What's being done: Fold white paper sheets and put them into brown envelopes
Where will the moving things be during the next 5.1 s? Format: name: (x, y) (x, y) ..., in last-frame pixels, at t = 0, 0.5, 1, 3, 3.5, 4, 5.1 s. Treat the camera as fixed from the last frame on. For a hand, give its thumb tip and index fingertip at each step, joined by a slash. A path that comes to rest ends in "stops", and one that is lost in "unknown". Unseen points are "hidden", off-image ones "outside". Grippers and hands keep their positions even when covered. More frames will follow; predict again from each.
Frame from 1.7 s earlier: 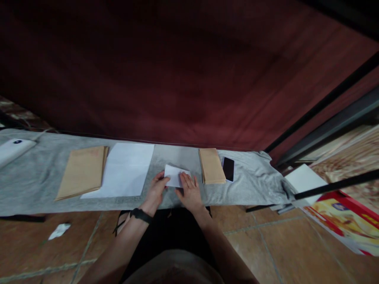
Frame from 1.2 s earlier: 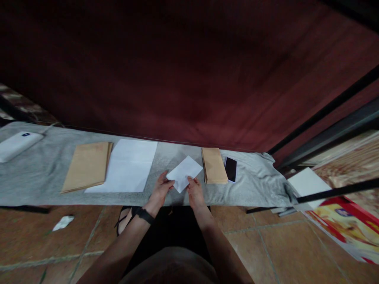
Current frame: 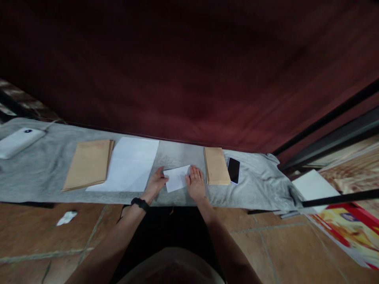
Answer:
brown envelope: (89, 163) (89, 163) (89, 163) (153, 186) (156, 185) (163, 187) (173, 193)
left hand: (169, 179)/(166, 168) (174, 174)/(173, 171) (172, 181)/(167, 166) (166, 195)/(158, 189) (168, 196)/(162, 189) (176, 203)/(174, 206) (173, 205)/(177, 179)
right hand: (185, 178)/(189, 169) (189, 174)/(185, 169) (195, 182)/(195, 176) (183, 186)/(177, 189) (180, 190)/(177, 188) (180, 189)/(178, 187) (198, 192)/(193, 193)

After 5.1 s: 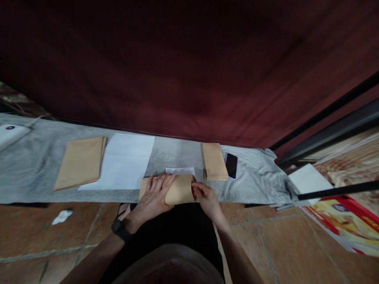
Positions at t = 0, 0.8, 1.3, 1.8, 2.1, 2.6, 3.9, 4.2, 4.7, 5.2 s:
folded white paper: (180, 171) (180, 171) (180, 171) (180, 171) (180, 171) (181, 175) (200, 186) (202, 189) (202, 187) (201, 181)
brown envelope: (170, 190) (172, 216) (176, 217) (167, 208) (159, 199) (153, 196) (153, 195) (154, 194) (162, 192) (167, 189)
left hand: (170, 202)/(175, 176) (167, 225)/(183, 208) (162, 227)/(176, 205) (153, 215)/(169, 198) (148, 208)/(156, 186) (146, 204)/(149, 184) (149, 203)/(150, 182) (148, 203)/(152, 182) (159, 201)/(160, 179) (164, 200)/(166, 177)
right hand: (195, 189)/(190, 190) (170, 213)/(172, 200) unknown

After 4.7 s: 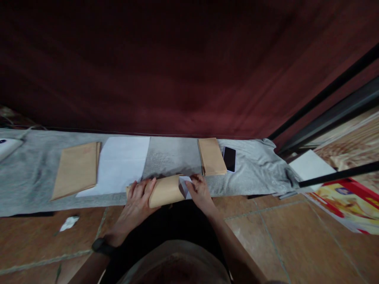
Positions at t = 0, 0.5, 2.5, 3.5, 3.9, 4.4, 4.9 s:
brown envelope: (159, 192) (165, 189) (166, 172) (170, 165) stops
left hand: (157, 201)/(156, 180) (163, 199)/(162, 177) (172, 185)/(167, 183) unknown
right hand: (187, 183)/(185, 186) (184, 185)/(180, 185) (186, 180)/(186, 179) (185, 185)/(179, 181) stops

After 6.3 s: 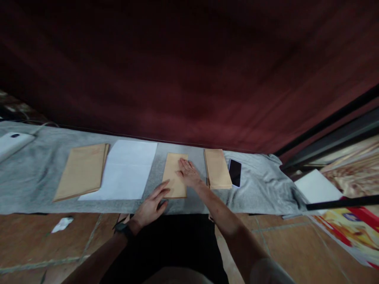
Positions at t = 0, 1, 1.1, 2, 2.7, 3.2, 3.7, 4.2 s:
left hand: (166, 201)/(171, 191) (169, 199)/(172, 189) (169, 199)/(172, 189) (169, 201)/(171, 190) (168, 195)/(172, 190) (184, 172)/(187, 165) (173, 201)/(177, 190) (170, 199)/(173, 195)
right hand: (177, 173)/(178, 162) (183, 167)/(182, 157) (182, 168)/(183, 157) (165, 171)/(164, 162) (176, 204)/(172, 193) (182, 203)/(176, 198) (182, 199)/(177, 198) (183, 198)/(179, 198)

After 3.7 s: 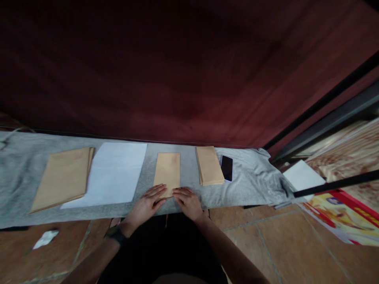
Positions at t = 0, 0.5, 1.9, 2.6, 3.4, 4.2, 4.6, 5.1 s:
left hand: (166, 200)/(169, 190) (162, 198)/(165, 195) (159, 196)/(163, 195) (170, 205)/(174, 194) (161, 209)/(161, 195) (158, 200)/(159, 192) (158, 193)/(153, 184) (176, 189)/(170, 177)
right hand: (174, 198)/(169, 197) (176, 197)/(171, 197) (160, 210)/(159, 197) (177, 205)/(175, 195) (170, 208)/(168, 195) (174, 206)/(173, 194) (174, 204)/(172, 193) (178, 192)/(175, 190)

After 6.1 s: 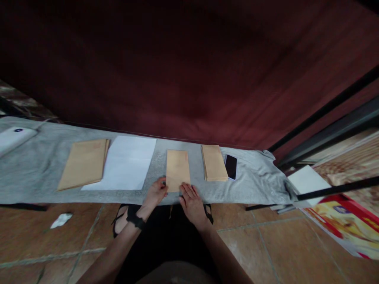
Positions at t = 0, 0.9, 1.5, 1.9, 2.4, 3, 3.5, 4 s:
left hand: (167, 187)/(170, 182) (185, 162)/(188, 156) (187, 177)/(189, 169) (185, 187)/(190, 178) (186, 200)/(190, 185) (183, 207)/(187, 188) (175, 205)/(179, 188) (172, 205)/(173, 188)
right hand: (182, 198)/(180, 187) (187, 198)/(182, 189) (187, 199)/(183, 190) (188, 199)/(183, 190) (189, 200)/(183, 194) (188, 196)/(183, 187) (173, 203)/(177, 187) (186, 200)/(186, 187)

